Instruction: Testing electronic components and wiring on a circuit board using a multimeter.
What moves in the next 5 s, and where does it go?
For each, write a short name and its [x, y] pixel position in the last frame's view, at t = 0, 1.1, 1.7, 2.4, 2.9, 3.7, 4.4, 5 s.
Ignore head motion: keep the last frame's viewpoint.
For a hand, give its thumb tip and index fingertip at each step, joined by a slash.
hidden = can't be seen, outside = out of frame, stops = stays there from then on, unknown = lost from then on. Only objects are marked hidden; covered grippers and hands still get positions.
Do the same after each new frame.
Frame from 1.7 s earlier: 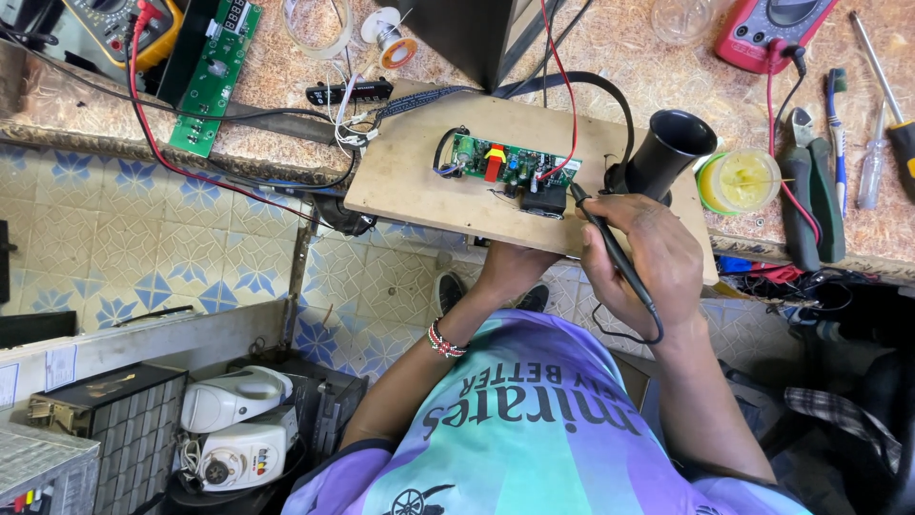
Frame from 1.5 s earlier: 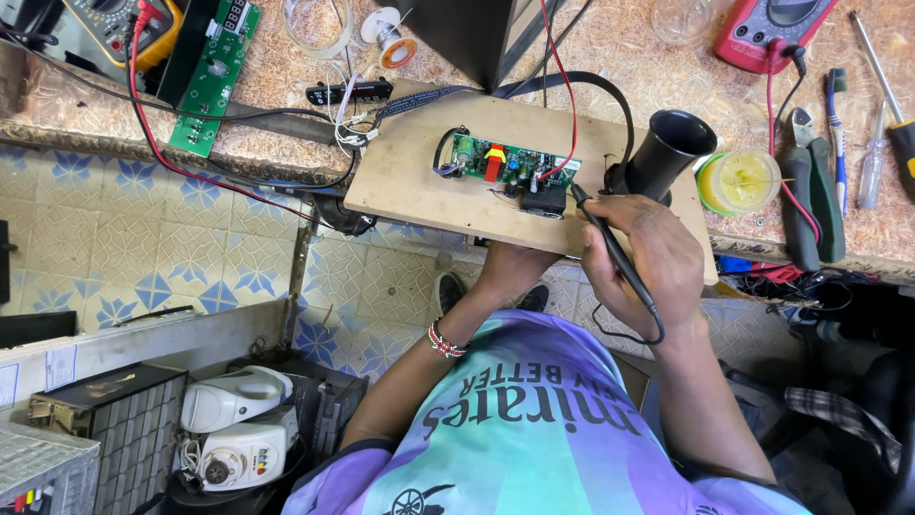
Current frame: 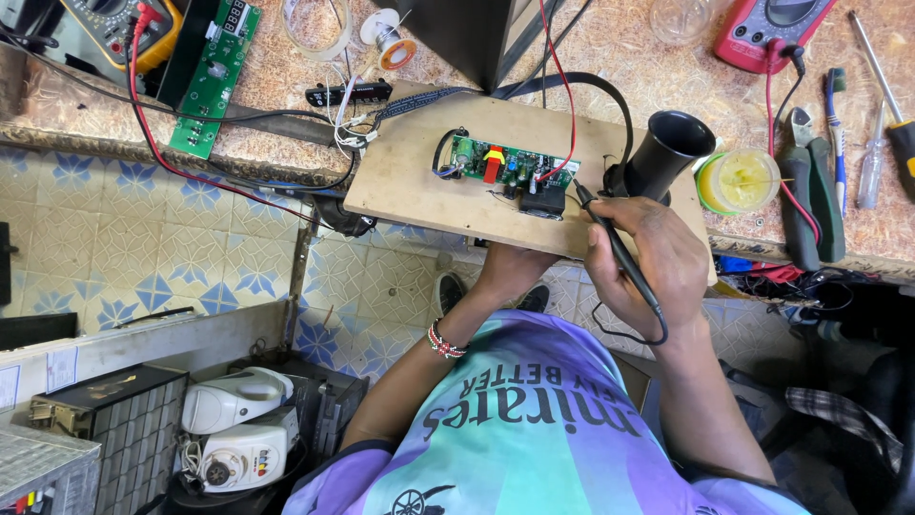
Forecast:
black multimeter probe: [619, 248] [619, 247] [619, 247] [619, 247] [677, 259] [715, 217] [706, 228] [702, 227]
wooden speaker panel with circuit board: [523, 182] [523, 182] [523, 182] [523, 182] [522, 170] [527, 132] [522, 138] [522, 137]
left hand: [562, 243]/[563, 221] [566, 244]/[563, 217] [567, 244]/[563, 217] [564, 243]/[563, 218] [572, 242]/[571, 220] [549, 216]/[580, 229] [548, 210]/[574, 183] [550, 206]/[567, 183]
right hand: [593, 226]/[593, 208] [595, 223]/[593, 207] [596, 222]/[594, 208] [594, 222]/[594, 207] [648, 264]/[647, 220] [679, 194]/[688, 177] [668, 204]/[680, 187] [666, 204]/[676, 191]

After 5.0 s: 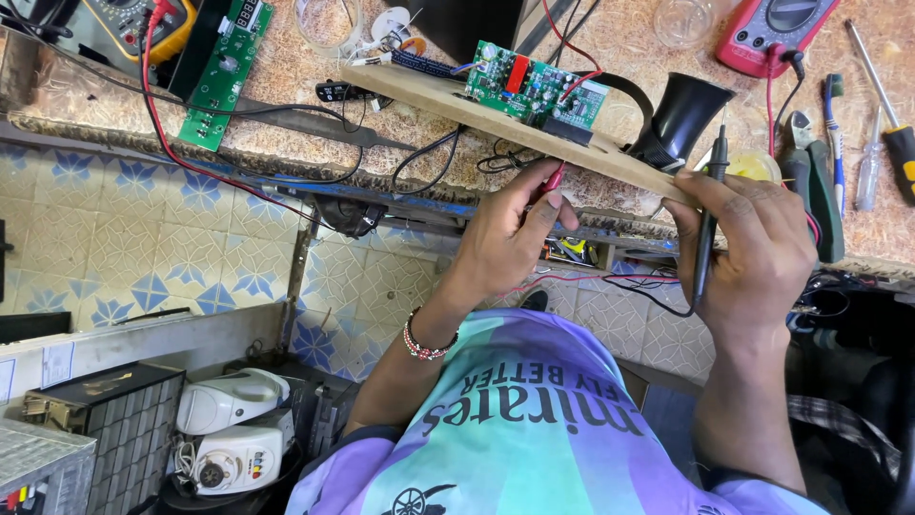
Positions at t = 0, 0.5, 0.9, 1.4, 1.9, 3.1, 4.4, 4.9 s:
black multimeter probe: [709, 215] [729, 207] [738, 141] [683, 153] [676, 154] stops
red multimeter probe: [552, 182] [546, 186] [547, 193] [547, 203] stops
left hand: [561, 193]/[575, 173] [552, 198]/[571, 183] [548, 210]/[563, 216] [548, 219]/[554, 225] [546, 217]/[558, 226] [547, 219]/[558, 229] [550, 213]/[563, 229] [551, 213]/[563, 229]
right hand: [673, 192]/[684, 180] [708, 203]/[695, 154] [682, 129]/[677, 103] [646, 142]/[642, 119] [636, 147]/[631, 119] [639, 145]/[630, 120] [630, 150]/[630, 118] [631, 151]/[630, 118]

